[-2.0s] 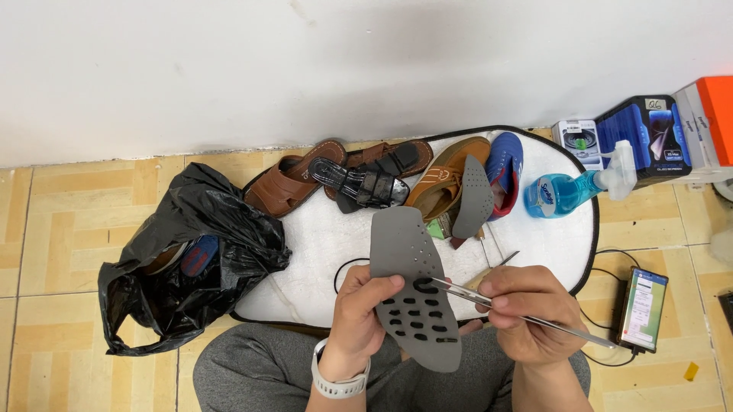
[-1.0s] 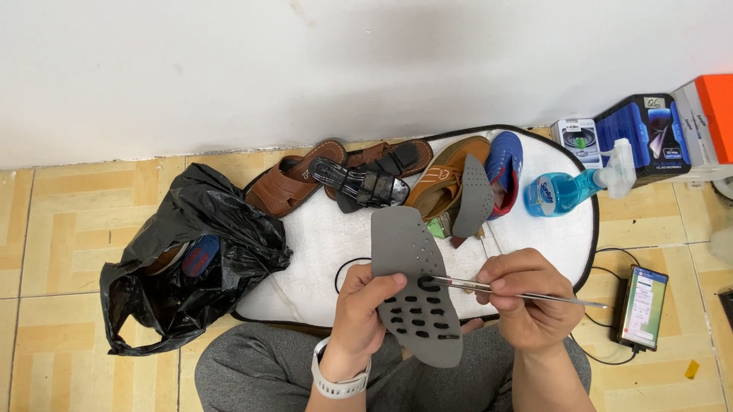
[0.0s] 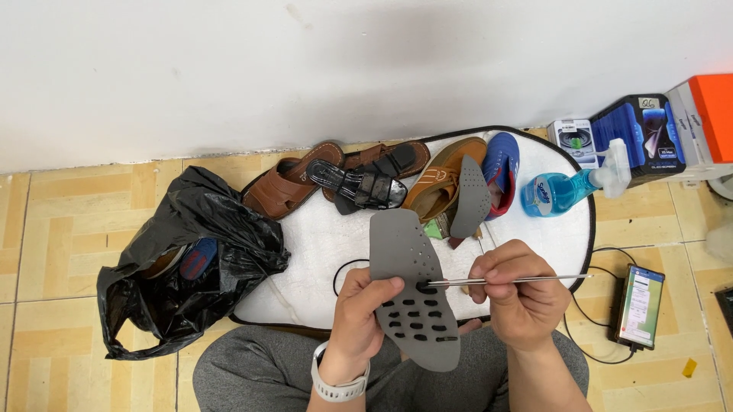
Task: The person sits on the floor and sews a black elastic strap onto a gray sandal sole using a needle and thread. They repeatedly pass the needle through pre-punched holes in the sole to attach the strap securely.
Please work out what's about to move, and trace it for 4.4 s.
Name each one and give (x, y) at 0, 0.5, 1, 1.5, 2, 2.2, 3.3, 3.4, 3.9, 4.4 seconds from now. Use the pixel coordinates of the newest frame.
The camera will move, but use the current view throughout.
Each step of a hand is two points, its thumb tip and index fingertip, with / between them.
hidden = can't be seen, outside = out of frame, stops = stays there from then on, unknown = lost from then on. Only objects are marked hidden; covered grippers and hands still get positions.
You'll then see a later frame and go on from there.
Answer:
gray perforated sole with black lacing: (413, 290) (415, 292) (399, 268) (405, 275) (406, 277) (408, 278) (419, 291) stops
long metal tweezers: (507, 280) (512, 281) (519, 301) (498, 309) (491, 320) (486, 325) (510, 313) (512, 309) (520, 316) (513, 314)
left hand: (393, 284)/(406, 284) (395, 285)/(414, 282) (384, 276)/(402, 272) (390, 284)/(410, 277) (395, 285)/(415, 277) (395, 285)/(415, 280) (395, 282)/(425, 264) (395, 283)/(421, 270) (395, 288)/(420, 275) (395, 288)/(412, 286)
right hand: (493, 281)/(490, 278) (492, 283)/(491, 279) (486, 294)/(494, 289) (469, 303)/(478, 299) (464, 315)/(467, 310) (458, 320)/(459, 313) (484, 305)/(495, 306) (486, 302)/(498, 301) (493, 312)/(503, 310) (486, 311)/(495, 307)

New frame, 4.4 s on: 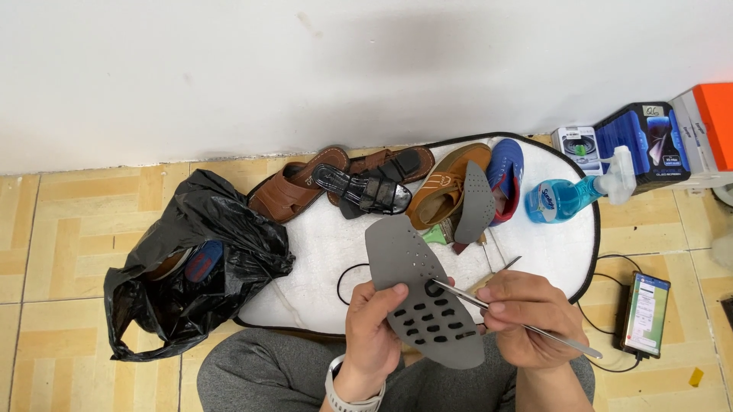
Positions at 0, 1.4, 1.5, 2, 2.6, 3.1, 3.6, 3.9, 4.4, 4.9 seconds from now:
gray perforated sole with black lacing: (419, 292) (413, 283) (413, 283) (412, 283) (413, 285) (412, 285) (413, 287) (412, 287) (413, 289) (401, 276)
long metal tweezers: (515, 319) (506, 336) (507, 336) (503, 337) (507, 339) (510, 337) (499, 341) (492, 347) (495, 347) (513, 332)
right hand: (488, 316)/(498, 312) (474, 328)/(484, 322) (476, 327)/(487, 323) (474, 329)/(482, 323) (476, 328)/(486, 325) (477, 326)/(490, 323) (470, 337)/(476, 329) (466, 342)/(470, 338) (472, 345)/(474, 336) (484, 324)/(498, 320)

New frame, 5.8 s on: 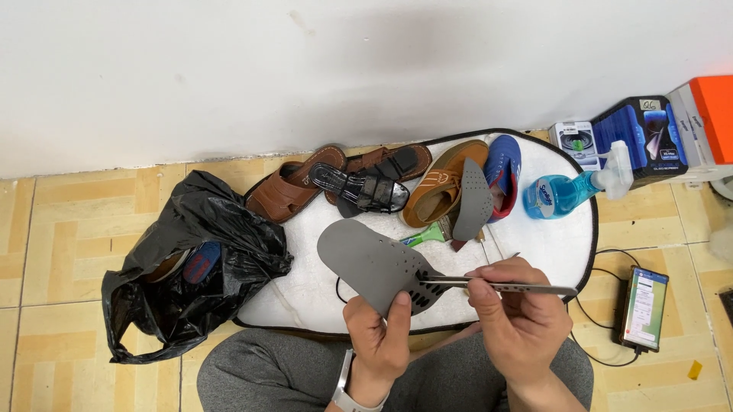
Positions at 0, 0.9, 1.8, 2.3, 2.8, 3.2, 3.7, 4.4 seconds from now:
long metal tweezers: (499, 286) (495, 288) (501, 291) (505, 296) (499, 297) (497, 306) (513, 313) (505, 292)
left hand: (403, 299)/(405, 318) (401, 300)/(400, 328) (397, 298)/(395, 325) (398, 299)/(397, 327) (399, 299)/(395, 329) (390, 294)/(389, 320) (388, 291)/(390, 316) (389, 294)/(404, 297)
right hand: (472, 286)/(482, 270) (472, 285)/(485, 273) (478, 290)/(490, 277) (484, 290)/(495, 280) (473, 290)/(485, 282) (472, 298)/(484, 291) (488, 304)/(501, 297) (486, 289)/(496, 281)

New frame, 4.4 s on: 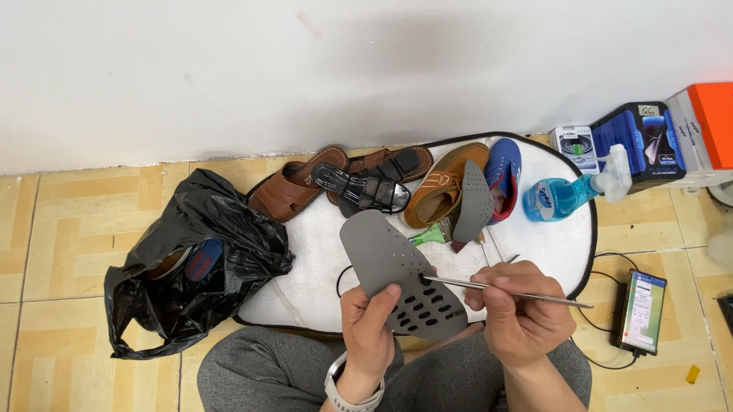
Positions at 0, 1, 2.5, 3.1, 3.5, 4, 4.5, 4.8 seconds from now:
gray perforated sole with black lacing: (401, 276) (397, 290) (392, 279) stops
long metal tweezers: (507, 292) (493, 288) (492, 335) (499, 292) (499, 289) (496, 280) (489, 308) (503, 316)
left hand: (391, 293)/(406, 296) (376, 302)/(393, 300) (402, 298)/(407, 314) (403, 299)/(404, 324) (403, 300)/(404, 325) (405, 302)/(410, 320) (405, 300)/(405, 325) (401, 294)/(402, 317)
right hand: (488, 288)/(498, 281) (472, 292)/(479, 279) (463, 321)/(480, 318) (483, 291)/(491, 282) (481, 289)/(490, 279) (488, 279)/(490, 270) (469, 299)/(482, 291) (475, 309)/(494, 300)

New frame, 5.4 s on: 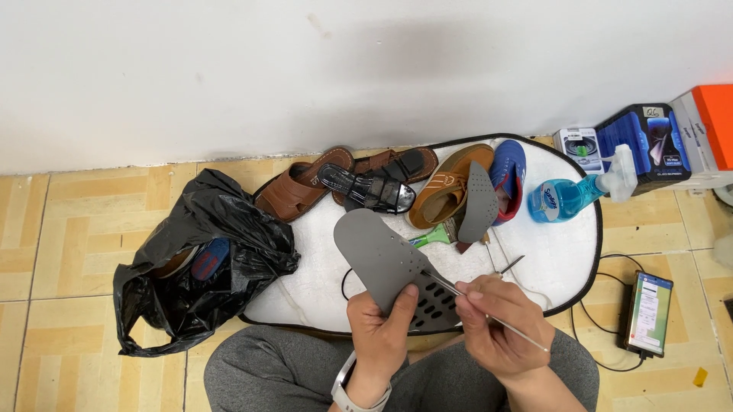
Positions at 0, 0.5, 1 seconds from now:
gray perforated sole with black lacing: (397, 271) (403, 282) (407, 298)
long metal tweezers: (489, 312) (531, 292) hidden
left hand: (409, 292)/(409, 318) (417, 291)/(415, 275) (414, 306)/(421, 281)
right hand: (461, 301)/(476, 297) (508, 287)/(522, 279) (454, 296)/(441, 277)

